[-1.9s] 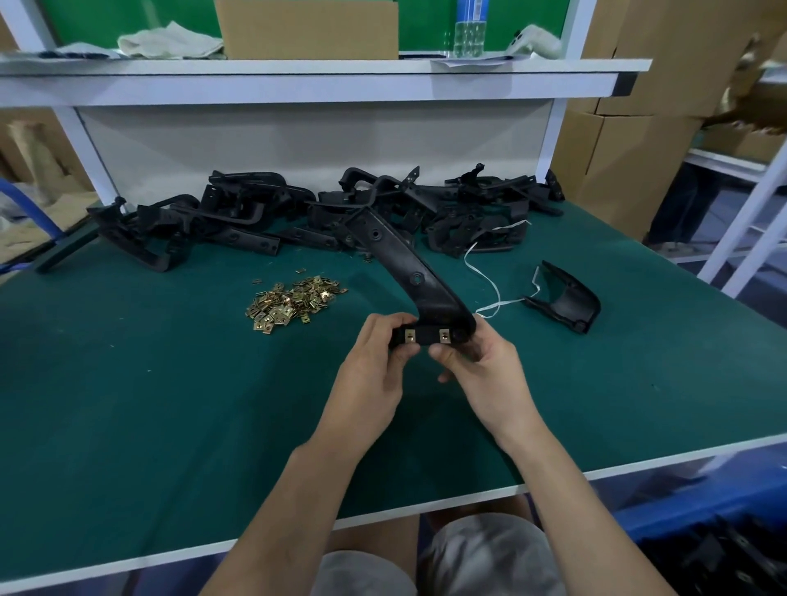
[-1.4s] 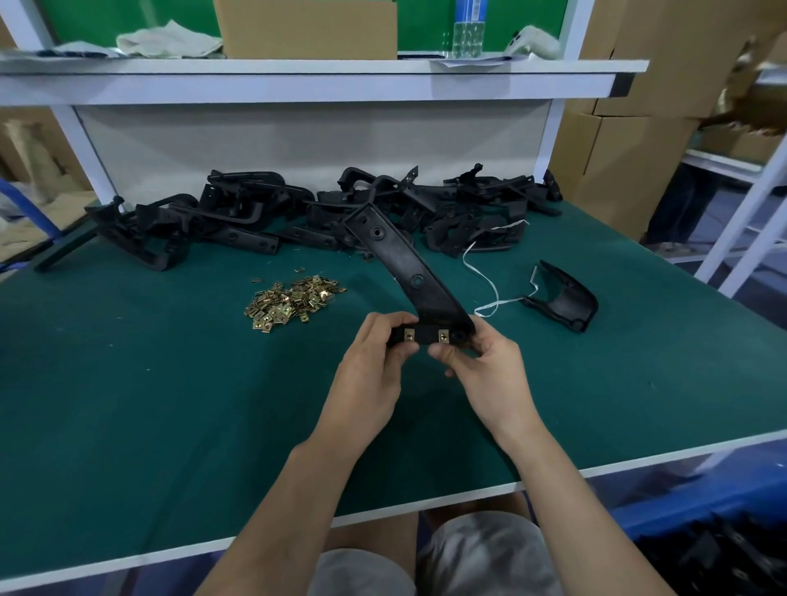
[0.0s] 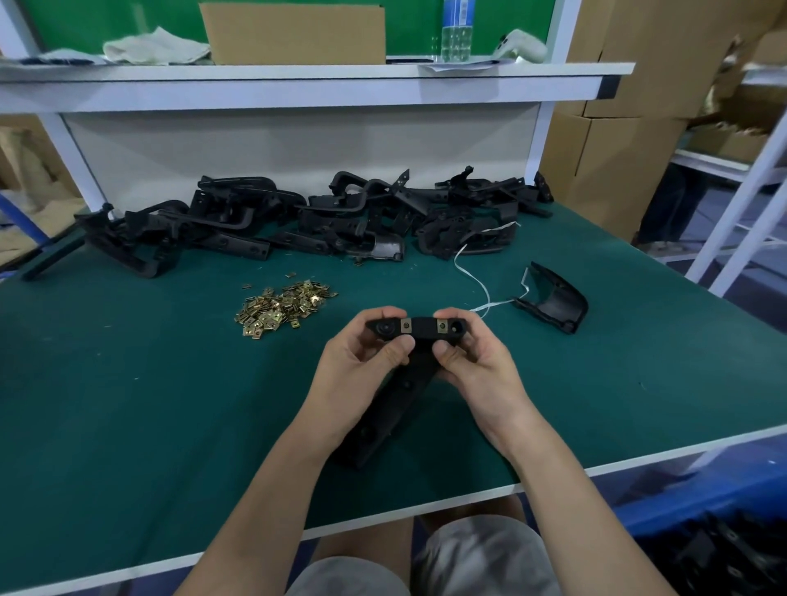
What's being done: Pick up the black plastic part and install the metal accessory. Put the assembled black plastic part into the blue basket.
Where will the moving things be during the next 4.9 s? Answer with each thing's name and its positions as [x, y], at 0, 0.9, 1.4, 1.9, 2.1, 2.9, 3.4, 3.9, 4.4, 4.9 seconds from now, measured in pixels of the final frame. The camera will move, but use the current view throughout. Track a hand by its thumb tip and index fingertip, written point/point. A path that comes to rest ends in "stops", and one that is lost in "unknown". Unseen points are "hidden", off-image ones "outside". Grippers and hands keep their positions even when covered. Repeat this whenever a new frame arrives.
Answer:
black plastic bracket: [401, 387] outside hidden hidden hidden hidden hidden hidden hidden hidden
pile of brass clips: [283, 307] [283, 307] [283, 307] [283, 307] [283, 307] [303, 294] [313, 283] [308, 266] [300, 255] [300, 255]
left hand: [412, 338]/[411, 316] outside [758, 427]/[786, 407] [336, 333]/[303, 300] [317, 306]/[272, 279] [320, 297]/[307, 275] [320, 289]/[314, 288] [309, 271]/[309, 275] [312, 268]/[310, 268] [305, 265]/[308, 267]
right hand: [431, 347]/[430, 321] outside [778, 370]/[766, 350] [363, 317]/[373, 291] [331, 296]/[345, 276] [303, 255]/[297, 257] [373, 235]/[394, 217] [353, 245]/[367, 221] [342, 248]/[355, 243] [355, 228]/[375, 222]

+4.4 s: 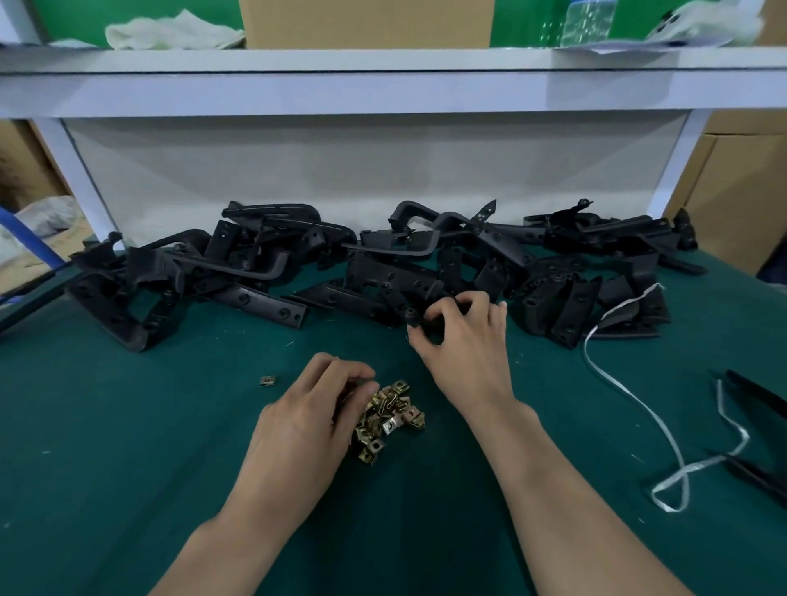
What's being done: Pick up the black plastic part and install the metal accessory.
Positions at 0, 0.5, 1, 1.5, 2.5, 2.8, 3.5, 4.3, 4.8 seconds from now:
black plastic bracket: [443, 317] [458, 306] [457, 308] [466, 295] [482, 339] [480, 365] [460, 367] [441, 434] [442, 391]
left hand: [375, 386]/[370, 377] [363, 379]/[367, 377] [356, 375]/[364, 367] [358, 376]/[365, 367] [368, 432]/[392, 423] [380, 433]/[406, 405] [375, 421]/[398, 412] [361, 414]/[386, 405] [376, 421]/[398, 414]
right hand: [413, 325]/[431, 315] [438, 301]/[468, 290] [422, 311]/[458, 293] [441, 299]/[454, 299] [490, 378]/[480, 418] [441, 432]/[449, 422] [431, 442]/[437, 429] [493, 381]/[419, 401] [492, 374]/[463, 362]

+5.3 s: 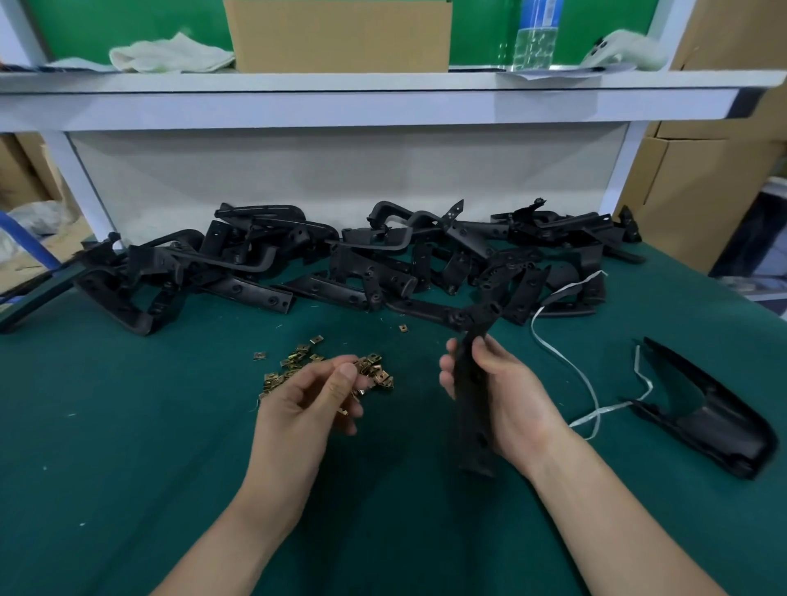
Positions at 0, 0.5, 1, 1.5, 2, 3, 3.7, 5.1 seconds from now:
black plastic bracket: [472, 387] [455, 414] [455, 417] [456, 418] [456, 418] [462, 429] [462, 429] [455, 412]
small brass clip: hidden [347, 369] [347, 366] [349, 369] [348, 366] [381, 397] [383, 401] [380, 372]
left hand: [348, 370]/[360, 364] [334, 357]/[345, 368] [339, 368]/[348, 357] [342, 375]/[356, 355] [337, 365]/[351, 367] [374, 384]/[389, 396] [378, 388]/[394, 399] [401, 401]/[381, 374]
right hand: [468, 339]/[452, 335] [428, 363]/[407, 341] [425, 366]/[404, 342] [425, 367]/[404, 341] [426, 367]/[404, 342] [412, 386]/[400, 352] [415, 388]/[398, 355] [410, 359]/[411, 328]

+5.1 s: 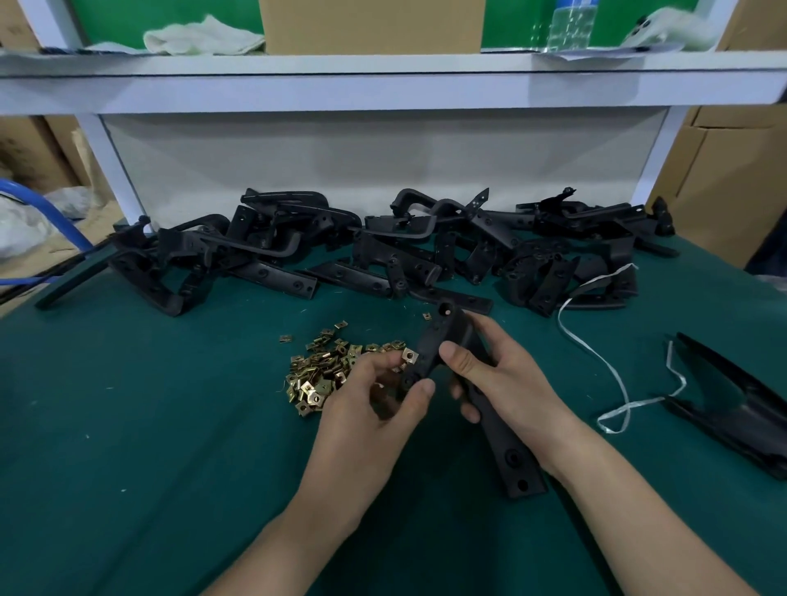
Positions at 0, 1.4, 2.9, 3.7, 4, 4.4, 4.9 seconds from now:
black plastic bracket: [484, 399] [479, 397] [505, 400] [506, 402] [506, 402] [498, 407] [498, 407]
small brass clip: [409, 356] [401, 366] [440, 355] [440, 356] [440, 356] [436, 372] [435, 373]
left hand: [431, 386]/[409, 359] [423, 384]/[403, 383] [367, 390]/[358, 382] [355, 365]/[356, 345] [349, 353]/[357, 345] [387, 359]/[401, 340] [393, 361]/[402, 333]
right hand: [440, 345]/[440, 314] [425, 352]/[426, 318] [461, 341]/[452, 321] [463, 341]/[454, 323] [461, 344]/[453, 325] [456, 354]/[441, 329] [457, 356]/[441, 329]

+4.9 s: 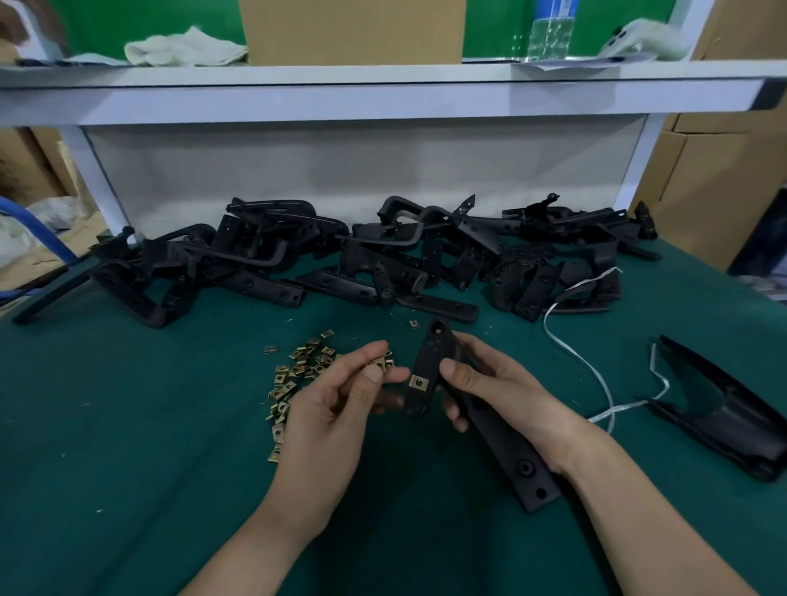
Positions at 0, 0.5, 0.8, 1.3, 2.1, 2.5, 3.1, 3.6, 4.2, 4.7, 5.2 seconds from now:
black plastic bracket: [482, 415] [483, 416] [484, 416] [484, 417] [483, 422] [479, 427] [474, 433] [472, 440] [471, 444] [472, 448] [472, 438]
small brass clip: [419, 382] [418, 383] [419, 383] [419, 384] [418, 393] [413, 405] [406, 418] [405, 428] [402, 434] [403, 438] [400, 418]
small brass clip: [380, 365] [380, 366] hidden hidden [382, 364] [388, 364] [395, 370] [395, 381] [394, 387] [396, 390] [397, 372]
left hand: [375, 371]/[385, 342] [376, 377]/[388, 346] [373, 366]/[390, 375] [363, 355]/[384, 384] [378, 380]/[385, 347] [381, 375]/[389, 351] [383, 375]/[394, 352] [386, 382]/[400, 366] [391, 385]/[401, 374] [395, 388]/[405, 380] [392, 377]/[392, 362]
right hand: [439, 365]/[425, 337] [441, 365]/[425, 338] [439, 366]/[425, 337] [439, 367]/[424, 339] [437, 374]/[420, 346] [429, 380]/[412, 350] [422, 391]/[407, 360] [417, 399]/[402, 366] [414, 407]/[401, 375] [416, 408]/[398, 376] [415, 395]/[403, 365]

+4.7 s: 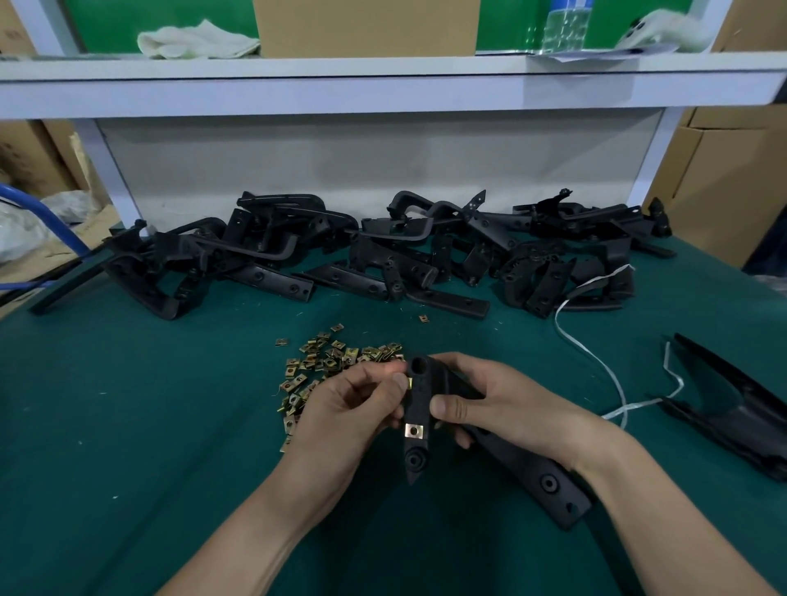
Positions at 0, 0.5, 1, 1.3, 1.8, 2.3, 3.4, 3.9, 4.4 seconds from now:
black plastic bracket: [484, 442] [484, 432] [480, 437] [479, 438] [484, 436] [419, 388] [428, 400] [443, 412] [410, 329]
small brass clip: [414, 431] [411, 411] hidden hidden hidden [384, 338] [399, 351] [401, 350] [402, 389]
small brass clip: [408, 383] [409, 366] [402, 374] [406, 376] [416, 368] [425, 314] [449, 335] [445, 331] [443, 380]
left hand: [407, 381]/[417, 373] [405, 370]/[404, 355] [435, 389]/[398, 378] [431, 388]/[404, 379] [442, 389]/[418, 371] [388, 356]/[386, 324] [394, 363]/[389, 330] [403, 365]/[393, 338] [382, 365]/[368, 430]
right hand: [428, 401]/[410, 370] [427, 388]/[415, 359] [422, 390]/[411, 361] [421, 392]/[409, 365] [426, 384]/[418, 356] [427, 340]/[449, 278] [433, 361]/[442, 332] [440, 358]/[437, 330] [454, 336]/[452, 398]

